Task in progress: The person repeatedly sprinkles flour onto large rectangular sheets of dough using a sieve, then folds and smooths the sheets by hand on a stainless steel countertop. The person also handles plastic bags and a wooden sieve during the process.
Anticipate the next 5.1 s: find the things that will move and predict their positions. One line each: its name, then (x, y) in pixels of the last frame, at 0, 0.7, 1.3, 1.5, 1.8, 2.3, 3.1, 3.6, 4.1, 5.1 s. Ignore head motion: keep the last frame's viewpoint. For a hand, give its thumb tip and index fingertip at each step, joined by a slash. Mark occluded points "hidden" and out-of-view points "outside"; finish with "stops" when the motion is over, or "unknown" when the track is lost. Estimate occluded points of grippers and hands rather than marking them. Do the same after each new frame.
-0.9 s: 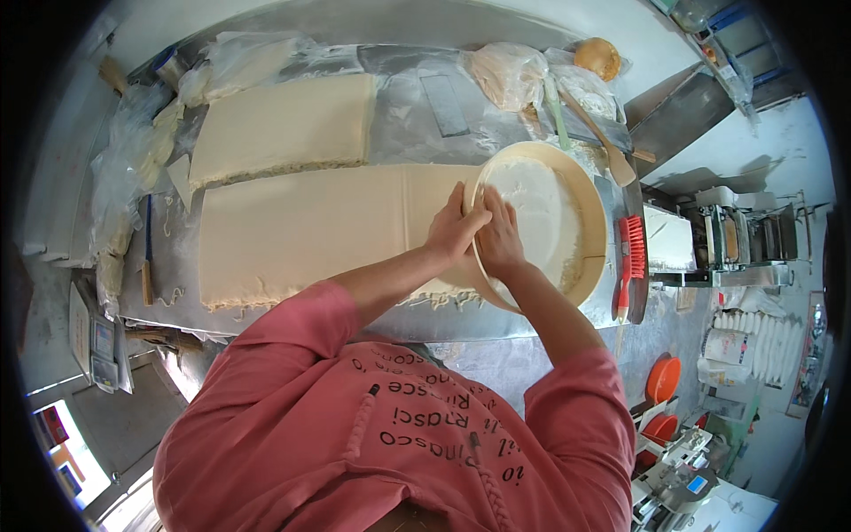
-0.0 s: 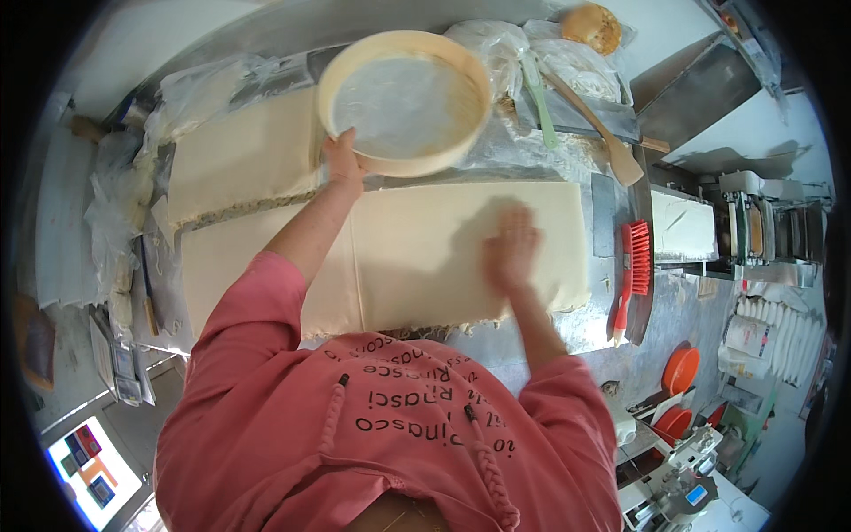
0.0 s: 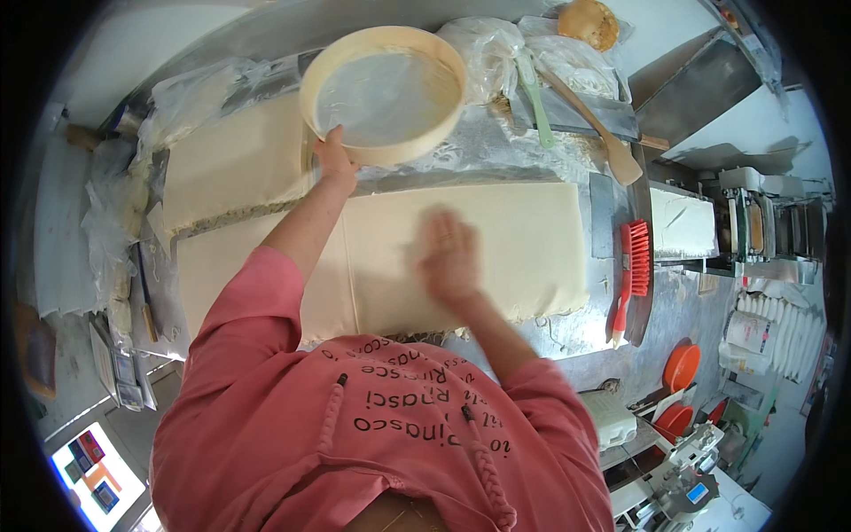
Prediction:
large rectangular dough sheet: (237, 160) (237, 160) (235, 166) (232, 164) (219, 170) (187, 215) (245, 279) (239, 279) (236, 277) (286, 259)
left hand: (344, 125)/(347, 126) (313, 276)/(287, 243) (223, 298)/(198, 277) (218, 252)/(210, 235) (239, 202)/(258, 211) (163, 240)/(167, 235) (209, 326)/(214, 320) (207, 324)/(213, 323) (213, 324)/(219, 325) (233, 302)/(218, 278)
right hand: (444, 259)/(453, 223) (494, 223)/(505, 200) (333, 160)/(345, 155) (331, 148)/(337, 152) (295, 135)/(301, 133) (311, 184)/(321, 167) (375, 265)/(385, 255) (213, 321)/(213, 319) (214, 314)/(214, 311) (454, 231)/(461, 223)

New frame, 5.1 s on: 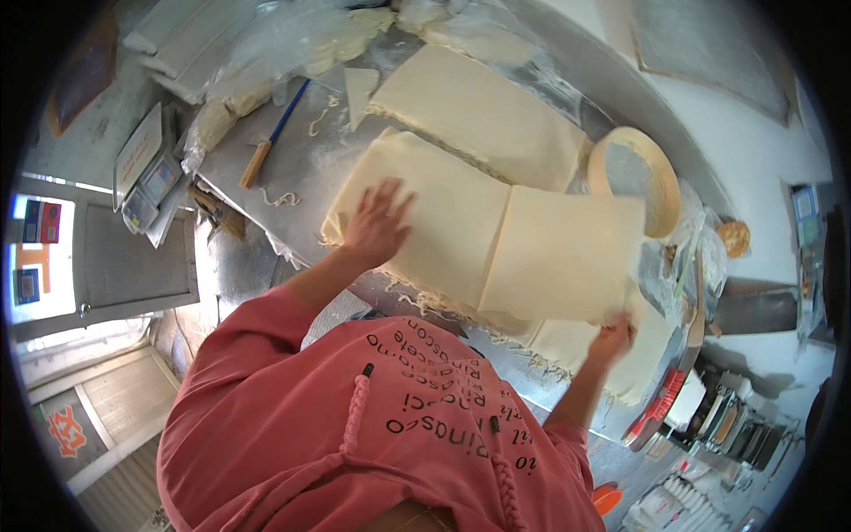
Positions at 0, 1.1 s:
large rectangular dough sheet: (495, 239) (534, 279)
left hand: (403, 231)/(410, 198) (421, 290)/(428, 258)
right hand: (622, 312)/(626, 309) (656, 337)/(666, 337)

